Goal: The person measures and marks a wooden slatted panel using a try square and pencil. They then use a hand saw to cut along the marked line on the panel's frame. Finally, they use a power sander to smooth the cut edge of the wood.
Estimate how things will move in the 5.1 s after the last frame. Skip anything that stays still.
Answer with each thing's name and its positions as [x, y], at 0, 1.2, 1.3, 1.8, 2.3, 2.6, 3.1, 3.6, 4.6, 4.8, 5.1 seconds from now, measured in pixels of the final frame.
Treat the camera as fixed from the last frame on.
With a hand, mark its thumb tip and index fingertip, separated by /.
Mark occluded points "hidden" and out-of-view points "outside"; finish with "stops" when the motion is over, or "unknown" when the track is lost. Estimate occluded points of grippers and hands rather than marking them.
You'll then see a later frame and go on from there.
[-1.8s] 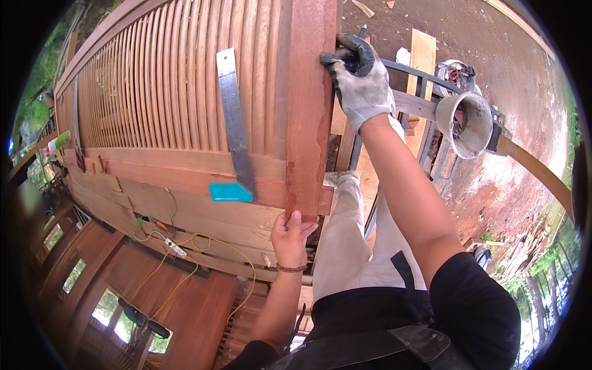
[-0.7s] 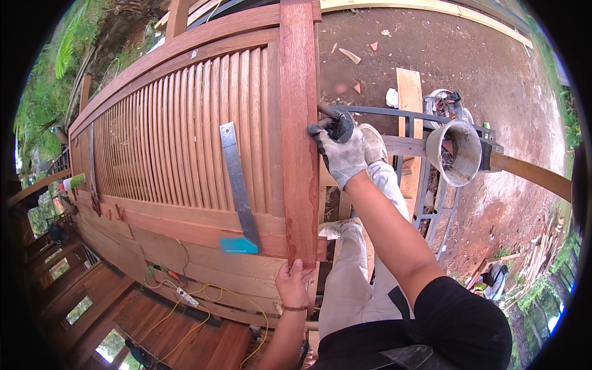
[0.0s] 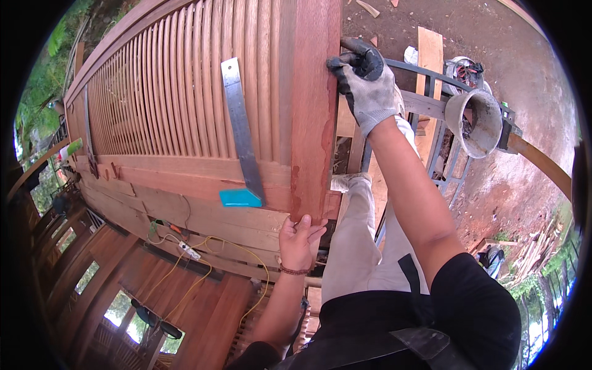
try square with teal handle: [242, 144] [242, 144] [242, 144] [242, 144] [242, 144] [242, 144] [242, 144] [208, 135] outside outside outside
green pencil: hidden hidden hidden hidden hidden hidden [334, 12] [359, 75] hidden hidden hidden
reddish wooden plank: [315, 83] [317, 87] [317, 86] [316, 64] [314, 63] [315, 62] [285, 60] [281, 4] stops
left hand: [306, 215]/[307, 214] [311, 217]/[311, 214] [310, 216]/[311, 213] [307, 217]/[309, 214] [306, 217]/[307, 215] [306, 217]/[307, 215] [297, 206]/[302, 210] [232, 158]/[216, 150] outside outside outside
right hand: [331, 62]/[342, 47] [332, 63]/[342, 46] [332, 64]/[343, 45] [329, 72]/[339, 50] [329, 68]/[338, 48] [326, 68]/[337, 50] [298, 47]/[312, 23] [336, 127]/[345, 97] outside outside outside

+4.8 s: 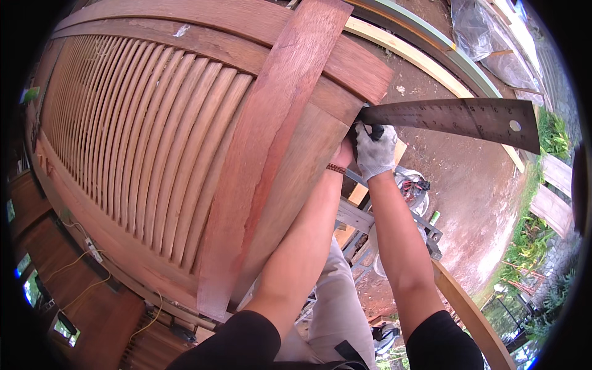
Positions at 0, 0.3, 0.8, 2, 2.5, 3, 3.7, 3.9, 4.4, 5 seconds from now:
try square with teal handle: [421, 115] [427, 117] [433, 110] [430, 115] [432, 116] [432, 119] [446, 163] [405, 131] [348, 100] [360, 73]
green pencil: hidden hidden [360, 132] [355, 126] [355, 123] [356, 124] [428, 196] [389, 160] [332, 104] [393, 181]
reddish wooden plank: [261, 143] [261, 143] [261, 143] [261, 143] [261, 143] [261, 143] [261, 143] [252, 132] [171, 116] [171, 116]
left hand: [339, 110]/[345, 99] [357, 108]/[350, 90] [360, 130]/[355, 113] [335, 117]/[338, 103] [328, 115]/[334, 101] [330, 111]/[335, 98] [304, 250]/[269, 214] [243, 235]/[218, 194] [281, 169]/[305, 112] [319, 111]/[352, 93]
right hand: [355, 124]/[358, 114] [384, 138]/[386, 127] [354, 173]/[347, 153] [356, 146]/[327, 140] [355, 142]/[331, 133] [354, 145]/[328, 138] [410, 214]/[392, 206] [378, 187]/[356, 180] [325, 137]/[308, 136] [385, 203]/[380, 184]

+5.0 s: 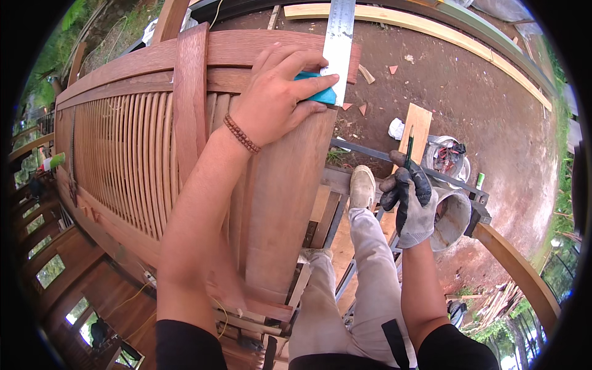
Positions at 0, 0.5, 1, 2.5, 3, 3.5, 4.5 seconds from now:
try square with teal handle: [337, 57] [339, 54] [339, 52] [342, 40] [341, 39] [190, 152] [476, 64]
green pencil: [409, 150] [403, 122] [383, 64] [370, 53] [368, 139] [357, 217] [527, 134]
left hand: [315, 103]/[336, 78] [311, 103]/[335, 79] [313, 102]/[336, 78] [317, 102]/[335, 76] [318, 101]/[336, 77] [232, 219]/[223, 204] [543, 205]/[536, 137]
right hand: [405, 173]/[397, 156] [410, 132]/[402, 110] [404, 78]/[392, 63] [384, 65]/[374, 51] [379, 185]/[362, 177] [361, 247]/[353, 228] [481, 185]/[493, 147]

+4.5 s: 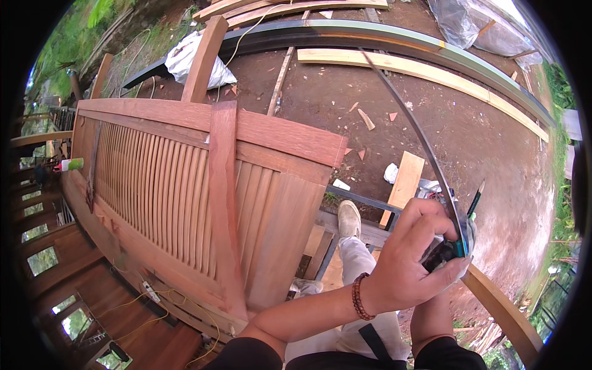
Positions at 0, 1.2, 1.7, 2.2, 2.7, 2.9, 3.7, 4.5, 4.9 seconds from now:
try square with teal handle: [430, 157] [313, 151] [314, 147] [316, 146] stops
green pencil: [475, 202] hidden [299, 100] [302, 112] [302, 111] [303, 112] [303, 113] [334, 148] [332, 157]
left hand: [456, 260]/[448, 221] [252, 182]/[242, 169] [316, 144]/[323, 121] [314, 143]/[324, 123] [312, 144]/[323, 124] [312, 143]/[324, 124] [314, 145]/[325, 125] [320, 141]/[331, 125] [321, 143]/[329, 121]
right hand: [427, 241]/[443, 212] [330, 95]/[332, 99] [322, 121]/[315, 107] [322, 124]/[314, 108] [320, 124]/[312, 107] [324, 124]/[314, 107] [326, 129]/[312, 108] [364, 169]/[348, 149] [361, 172]/[343, 151]

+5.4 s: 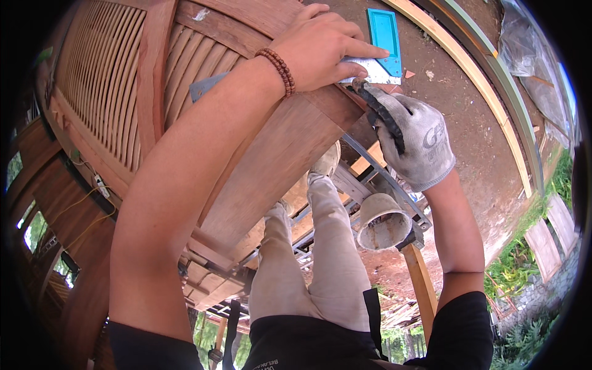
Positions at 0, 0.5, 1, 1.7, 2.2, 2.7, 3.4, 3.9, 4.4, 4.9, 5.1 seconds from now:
try square with teal handle: [352, 68] [349, 69] [349, 68] [349, 68] [349, 68] [346, 68] [354, 58] [261, 201] [228, 221] [231, 216] [225, 215]
green pencil: [354, 91] [397, 100] [348, 92] [347, 90] [348, 91] [409, 94] hidden hidden [234, 256] [256, 248] [256, 246]
left hand: [358, 72]/[382, 54] [356, 69]/[378, 56] [358, 71]/[380, 56] [357, 71]/[379, 56] [355, 69]/[380, 56] [351, 67]/[376, 55] [305, 70]/[319, 36] [224, 262]/[226, 258] [224, 272]/[228, 256] [210, 251]/[214, 246] [215, 252]/[216, 247]
right hand: [379, 126]/[370, 91] [415, 134]/[410, 98] [374, 123]/[367, 94] [381, 119]/[370, 89] [374, 121]/[368, 92] [428, 119]/[423, 93] [445, 71]/[445, 47] [282, 255]/[284, 250] [237, 275]/[227, 264] [252, 267]/[247, 259] [249, 265]/[247, 255]

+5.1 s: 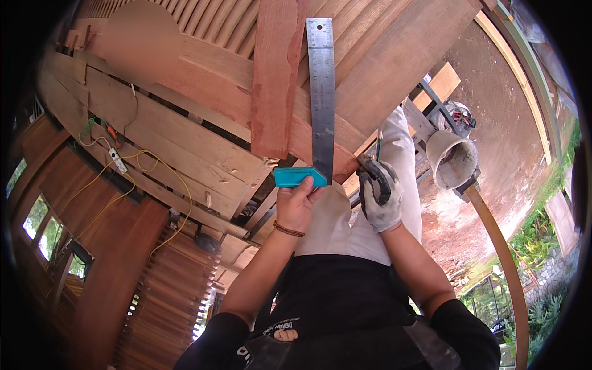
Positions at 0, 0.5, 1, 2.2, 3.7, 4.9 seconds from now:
try square with teal handle: [322, 120] [304, 130] [306, 132] [309, 125] [308, 127] [322, 135]
green pencil: [378, 148] [377, 148] [374, 146] [374, 146] [336, 157] [380, 159]
left hand: [305, 177]/[305, 171] [301, 173]/[299, 167] [303, 176]/[301, 169] [304, 176]/[303, 170] [305, 176]/[304, 171] [312, 197]/[312, 191]
right hand: [366, 180]/[367, 162] [363, 178]/[365, 161] [362, 176]/[363, 160] [362, 177]/[365, 158] [345, 193]/[344, 160] [367, 201]/[366, 175]

